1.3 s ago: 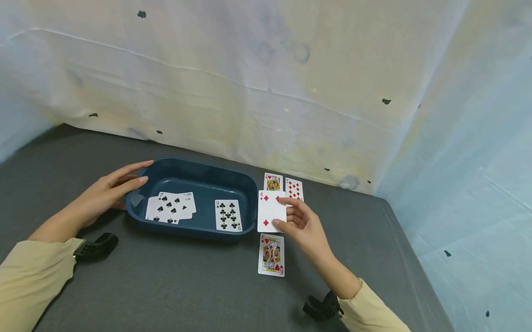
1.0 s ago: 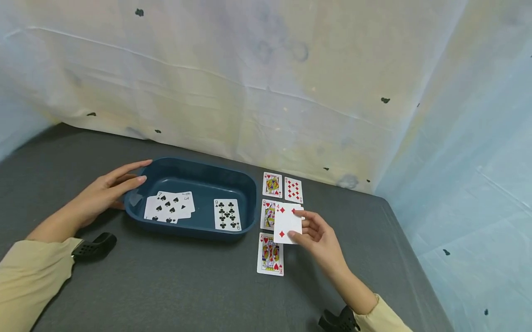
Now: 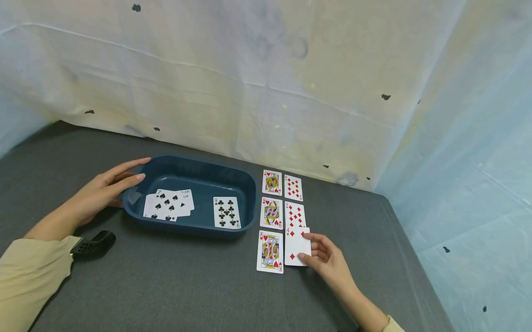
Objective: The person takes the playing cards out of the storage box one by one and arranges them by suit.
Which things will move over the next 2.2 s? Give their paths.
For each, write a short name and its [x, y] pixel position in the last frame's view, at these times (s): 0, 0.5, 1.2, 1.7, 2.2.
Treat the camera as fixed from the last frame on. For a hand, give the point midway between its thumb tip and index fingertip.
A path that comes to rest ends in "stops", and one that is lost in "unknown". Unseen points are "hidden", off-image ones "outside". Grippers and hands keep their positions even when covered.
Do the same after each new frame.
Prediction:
right hand: [297, 248] [297, 252] [293, 258] [291, 245] [268, 216]

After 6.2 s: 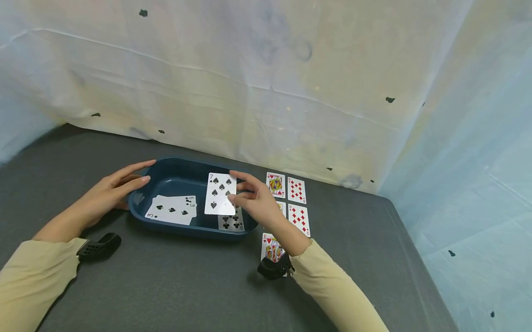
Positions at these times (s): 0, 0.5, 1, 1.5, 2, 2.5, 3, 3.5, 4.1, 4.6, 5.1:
seven of spades card: [220, 194] [249, 192] [273, 190] [293, 191] [306, 191] [315, 193] stops
right hand: [225, 185] [251, 187] [276, 187] [295, 188] [308, 188] [318, 190] [321, 192] [317, 198] [295, 187] [273, 188] [260, 195]

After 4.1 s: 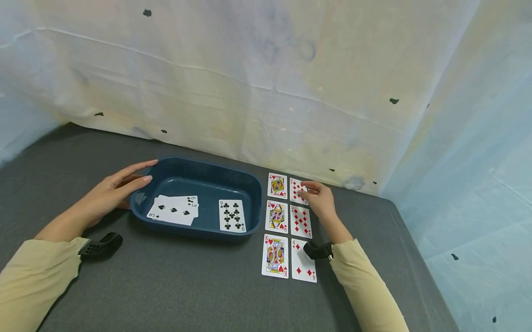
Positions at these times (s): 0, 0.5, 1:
right hand: [297, 188] [275, 189] [262, 195]

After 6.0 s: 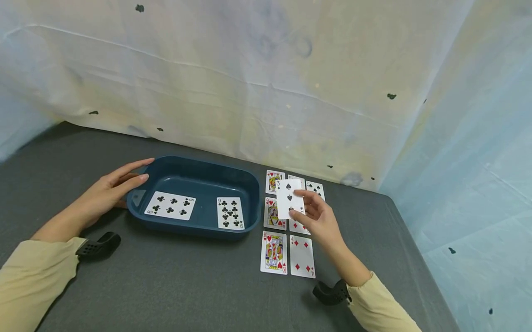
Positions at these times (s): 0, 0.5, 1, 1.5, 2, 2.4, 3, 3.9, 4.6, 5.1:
three of spades card: [290, 198] [313, 213] [322, 222] stops
six of clubs card: [170, 206] [170, 206] [170, 206] [170, 206] [170, 206] [170, 206] [170, 206] [170, 206] [174, 207] [183, 196]
right hand: [289, 204] [311, 216] [322, 224] [316, 226] [305, 210] [269, 192] [226, 174] [178, 197] [179, 209] [189, 194]

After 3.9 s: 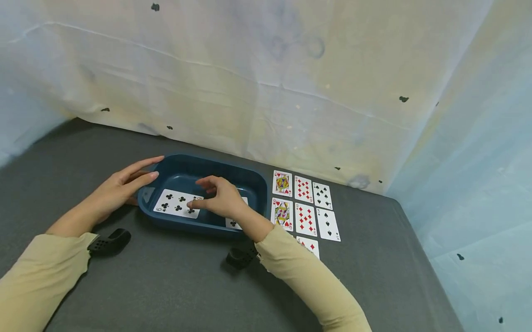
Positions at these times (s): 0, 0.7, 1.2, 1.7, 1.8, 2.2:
six of clubs card: [179, 204] [183, 205] [192, 195] [223, 180] [230, 180] [255, 182]
right hand: [187, 195] [187, 207] [197, 193] [223, 181] [229, 180] [255, 183]

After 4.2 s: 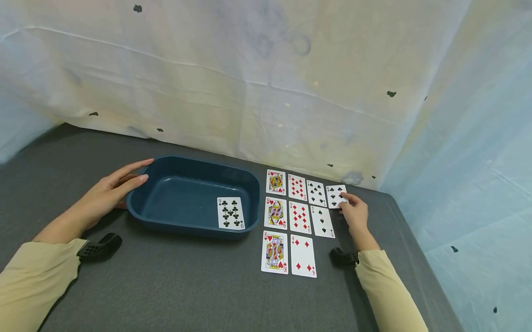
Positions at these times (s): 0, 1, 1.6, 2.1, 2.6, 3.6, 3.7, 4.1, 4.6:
nine of clubs card: [230, 213] [230, 213] [230, 213] [230, 213] [230, 212] [224, 213] [222, 212] [217, 210] [227, 200]
right hand: [339, 200] [318, 188] [270, 175] [222, 181] [212, 203] [214, 214] [212, 213] [209, 203] [223, 190]

